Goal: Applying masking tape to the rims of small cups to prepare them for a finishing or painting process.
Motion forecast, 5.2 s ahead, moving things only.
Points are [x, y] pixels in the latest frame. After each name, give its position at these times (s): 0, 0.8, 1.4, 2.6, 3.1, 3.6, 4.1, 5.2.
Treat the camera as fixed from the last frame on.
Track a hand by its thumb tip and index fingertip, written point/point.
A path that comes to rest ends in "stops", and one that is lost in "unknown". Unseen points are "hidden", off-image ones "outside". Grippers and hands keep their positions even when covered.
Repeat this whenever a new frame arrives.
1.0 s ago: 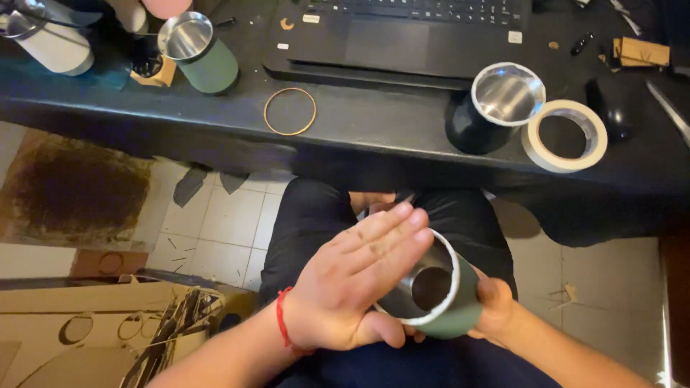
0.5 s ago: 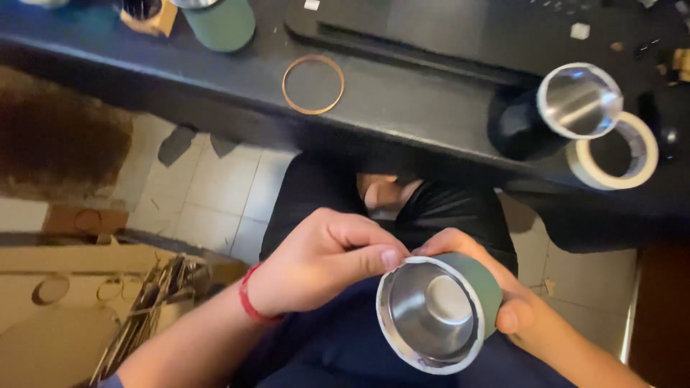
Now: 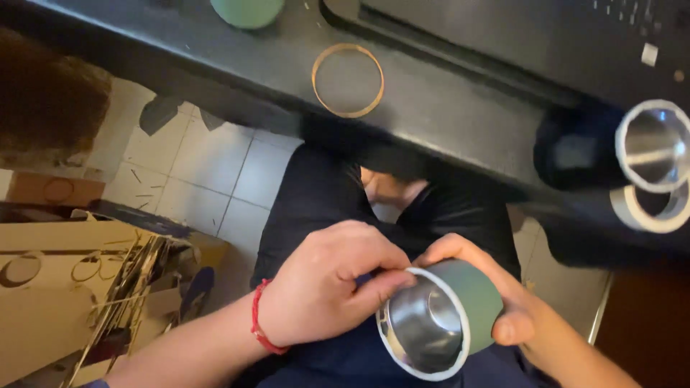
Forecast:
green steel cup with taped rim: [440, 317] [333, 58] [338, 62] outside outside outside outside outside
thin golden-brown ring: [347, 81] [347, 81] [347, 81] [455, 348] outside outside outside outside
left hand: [414, 279]/[405, 276] [293, 150]/[301, 146] [290, 140]/[297, 136] [422, 382]/[453, 332] outside outside outside/[526, 354] outside/[498, 356]
right hand: [501, 336]/[428, 262] [342, 98]/[312, 13] [350, 99]/[324, 16] [517, 382]/[458, 349] outside outside/[473, 330] outside/[488, 329] outside/[492, 315]

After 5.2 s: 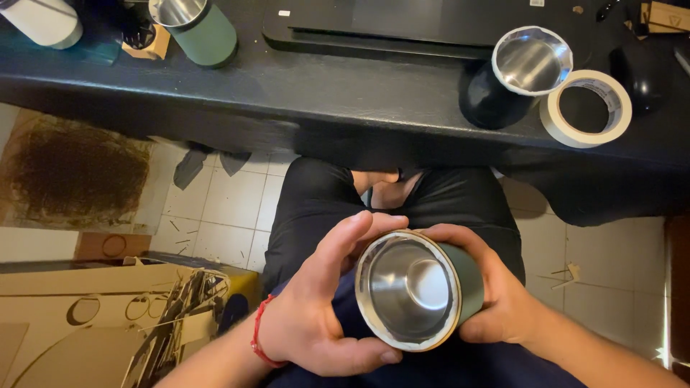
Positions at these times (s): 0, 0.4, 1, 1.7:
left hand: [391, 358]/[366, 216] [390, 361]/[354, 214] [396, 358]/[364, 208] [395, 359]/[352, 215]

